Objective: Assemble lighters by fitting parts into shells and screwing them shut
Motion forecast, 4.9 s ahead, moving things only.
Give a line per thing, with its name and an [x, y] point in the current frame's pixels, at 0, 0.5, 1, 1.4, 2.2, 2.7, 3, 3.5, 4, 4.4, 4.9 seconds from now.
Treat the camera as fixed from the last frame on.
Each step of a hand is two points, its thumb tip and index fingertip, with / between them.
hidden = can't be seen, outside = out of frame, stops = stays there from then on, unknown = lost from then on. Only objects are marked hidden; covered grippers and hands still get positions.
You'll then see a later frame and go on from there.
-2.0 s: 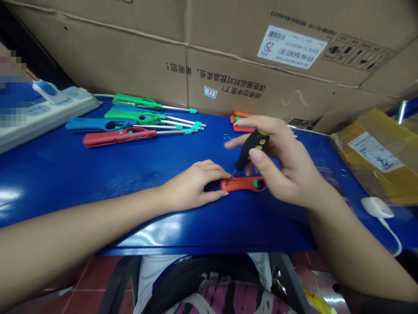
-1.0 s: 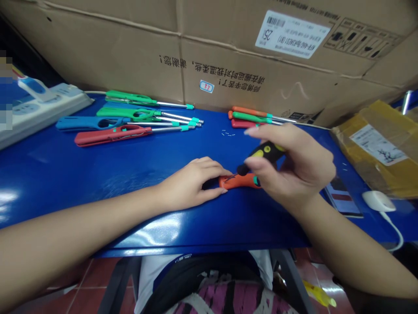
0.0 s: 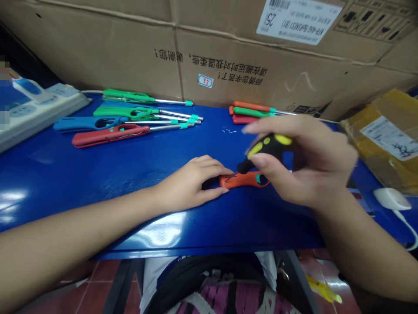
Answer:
black and yellow screwdriver: [260, 152] [265, 159] [260, 149] [259, 149] [257, 150] [253, 154] [254, 152] [260, 158] [255, 156] [250, 153] [305, 118]
left hand: [227, 191]/[235, 178] [227, 191]/[236, 178] [228, 191]/[235, 177] [228, 190]/[235, 178] [228, 190]/[235, 178] [226, 190]/[236, 180] [227, 190]/[237, 177] [227, 189]/[236, 179] [226, 189]/[235, 181] [227, 189]/[232, 182] [211, 190]/[224, 169]
right hand: [257, 153]/[250, 134] [248, 160]/[249, 146] [255, 152]/[248, 121] [258, 151]/[247, 120] [257, 156]/[239, 121] [251, 160]/[233, 126] [258, 156]/[236, 120] [245, 163]/[242, 153] [247, 162]/[235, 145] [250, 163]/[232, 145] [278, 145]/[271, 118]

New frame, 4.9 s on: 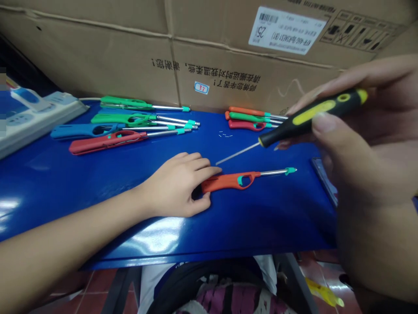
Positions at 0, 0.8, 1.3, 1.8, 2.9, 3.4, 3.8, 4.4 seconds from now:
orange utility lighter: [234, 181] [242, 182] [236, 164] [229, 168] [233, 166] [232, 166] [231, 167] [229, 159]
black and yellow screwdriver: [294, 125] [251, 151] stops
left hand: [208, 195]/[221, 174] [213, 181]/[229, 171] [213, 166]/[221, 159] [217, 178]/[221, 167] [212, 177]/[226, 166] [213, 177]/[224, 167] [214, 176]/[227, 166] [214, 165]/[220, 155]
right hand: [270, 150]/[264, 125] [279, 149]/[274, 137] [302, 165]/[295, 160] [255, 167]/[247, 168] [257, 166]/[249, 167] [253, 166]/[249, 169] [251, 167]/[249, 171] [251, 163]/[250, 163]

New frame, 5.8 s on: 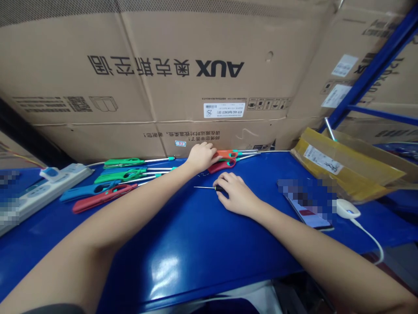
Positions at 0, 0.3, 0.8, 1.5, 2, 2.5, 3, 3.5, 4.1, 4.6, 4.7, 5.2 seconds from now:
black and yellow screwdriver: [217, 188] [218, 188] [218, 187] [218, 187] [228, 181] [211, 181] [228, 184] stops
red lighter body shell: [101, 200] [101, 200] [101, 200] [101, 200] [101, 200] [95, 202] [175, 213] [196, 227] [196, 231] [195, 233] [195, 233] [194, 239]
dark lighter gas tank: hidden hidden hidden hidden hidden hidden hidden [185, 231] [187, 233] [188, 220] stops
metal nozzle tube with wires: hidden hidden hidden hidden hidden hidden [205, 213] [227, 210] [255, 207] stops
right hand: [219, 193]/[214, 189] [218, 193]/[214, 188] [218, 193]/[214, 189] [223, 190]/[215, 188] [230, 186]/[222, 181] [217, 198]/[209, 190] [221, 215]/[224, 215] [214, 211]/[222, 211] [206, 234]/[206, 223] [209, 233]/[209, 221] [208, 234]/[209, 223] [206, 220]/[209, 227]

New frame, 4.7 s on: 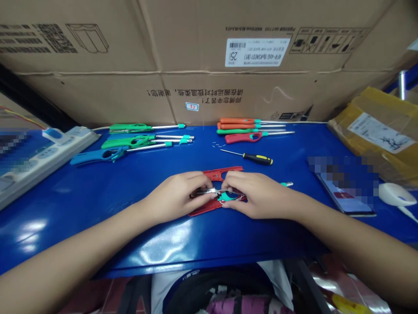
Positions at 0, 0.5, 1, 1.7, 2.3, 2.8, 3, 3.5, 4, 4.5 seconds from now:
red lighter body shell: [211, 206] [211, 213] [210, 213] [215, 209] [215, 209] [215, 207] [216, 208] [222, 212] [221, 216] [221, 216]
teal lighter trigger: [225, 197] [225, 197] [225, 202] [233, 183] [220, 184] stops
metal nozzle tube with wires: [285, 184] [285, 185] [284, 185] hidden hidden hidden hidden hidden [248, 188] [247, 184]
left hand: [214, 196]/[211, 194] [211, 197]/[210, 194] [209, 200]/[208, 192] [212, 222]/[208, 206] [212, 218]/[207, 207] [213, 215]/[208, 203] [214, 216]/[208, 205] [212, 223]/[207, 211] [207, 195]/[206, 190] [203, 189]/[206, 186]
right hand: [225, 207]/[226, 197] [224, 194]/[227, 201] [227, 207]/[227, 200] [233, 189]/[229, 185] [228, 202]/[229, 201] [230, 197]/[223, 198] [230, 196]/[229, 201] [233, 185]/[233, 187] [234, 190]/[234, 183] [236, 184]/[240, 186]

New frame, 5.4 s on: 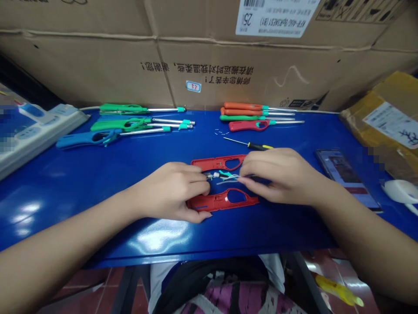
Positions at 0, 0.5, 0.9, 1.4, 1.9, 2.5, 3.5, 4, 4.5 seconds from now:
metal nozzle tube with wires: [256, 180] [256, 176] [265, 179] [253, 181] [243, 187] [244, 187] [246, 186] [248, 186] [251, 186]
left hand: [209, 212]/[200, 199] [203, 214]/[198, 194] [199, 207]/[193, 200] [219, 187]/[223, 173] [221, 190]/[222, 188] [221, 189]/[223, 186] [220, 189]/[218, 190] [216, 185]/[220, 181] [210, 184]/[219, 184]
right hand: [243, 179]/[242, 181] [244, 172]/[246, 173] [262, 186]/[256, 183] [240, 186]/[239, 185] [230, 190]/[226, 187] [230, 188]/[228, 190] [233, 187]/[231, 190] [231, 188]/[233, 192] [233, 189]/[235, 194]

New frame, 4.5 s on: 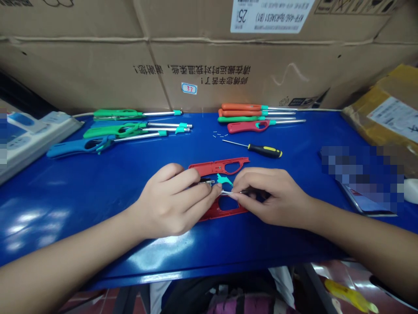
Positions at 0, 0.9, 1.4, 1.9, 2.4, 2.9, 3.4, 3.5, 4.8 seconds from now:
metal nozzle tube with wires: [253, 193] [253, 196] [254, 185] [255, 186] [255, 194] [255, 198] [256, 201] [280, 180] [264, 172]
left hand: [209, 191]/[219, 192] [213, 195]/[219, 193] [216, 191]/[221, 173] [209, 183]/[216, 175] [215, 194]/[225, 184] [219, 196]/[223, 196] [222, 203]/[223, 202] [221, 205]/[223, 205] [217, 218]/[222, 171]
right hand: [234, 196]/[237, 201] [232, 198]/[237, 203] [236, 190]/[235, 187] [238, 190]/[236, 190] [234, 196]/[236, 201] [233, 199]/[234, 205] [232, 205]/[231, 209] [232, 207]/[229, 212] [249, 175]/[243, 177]

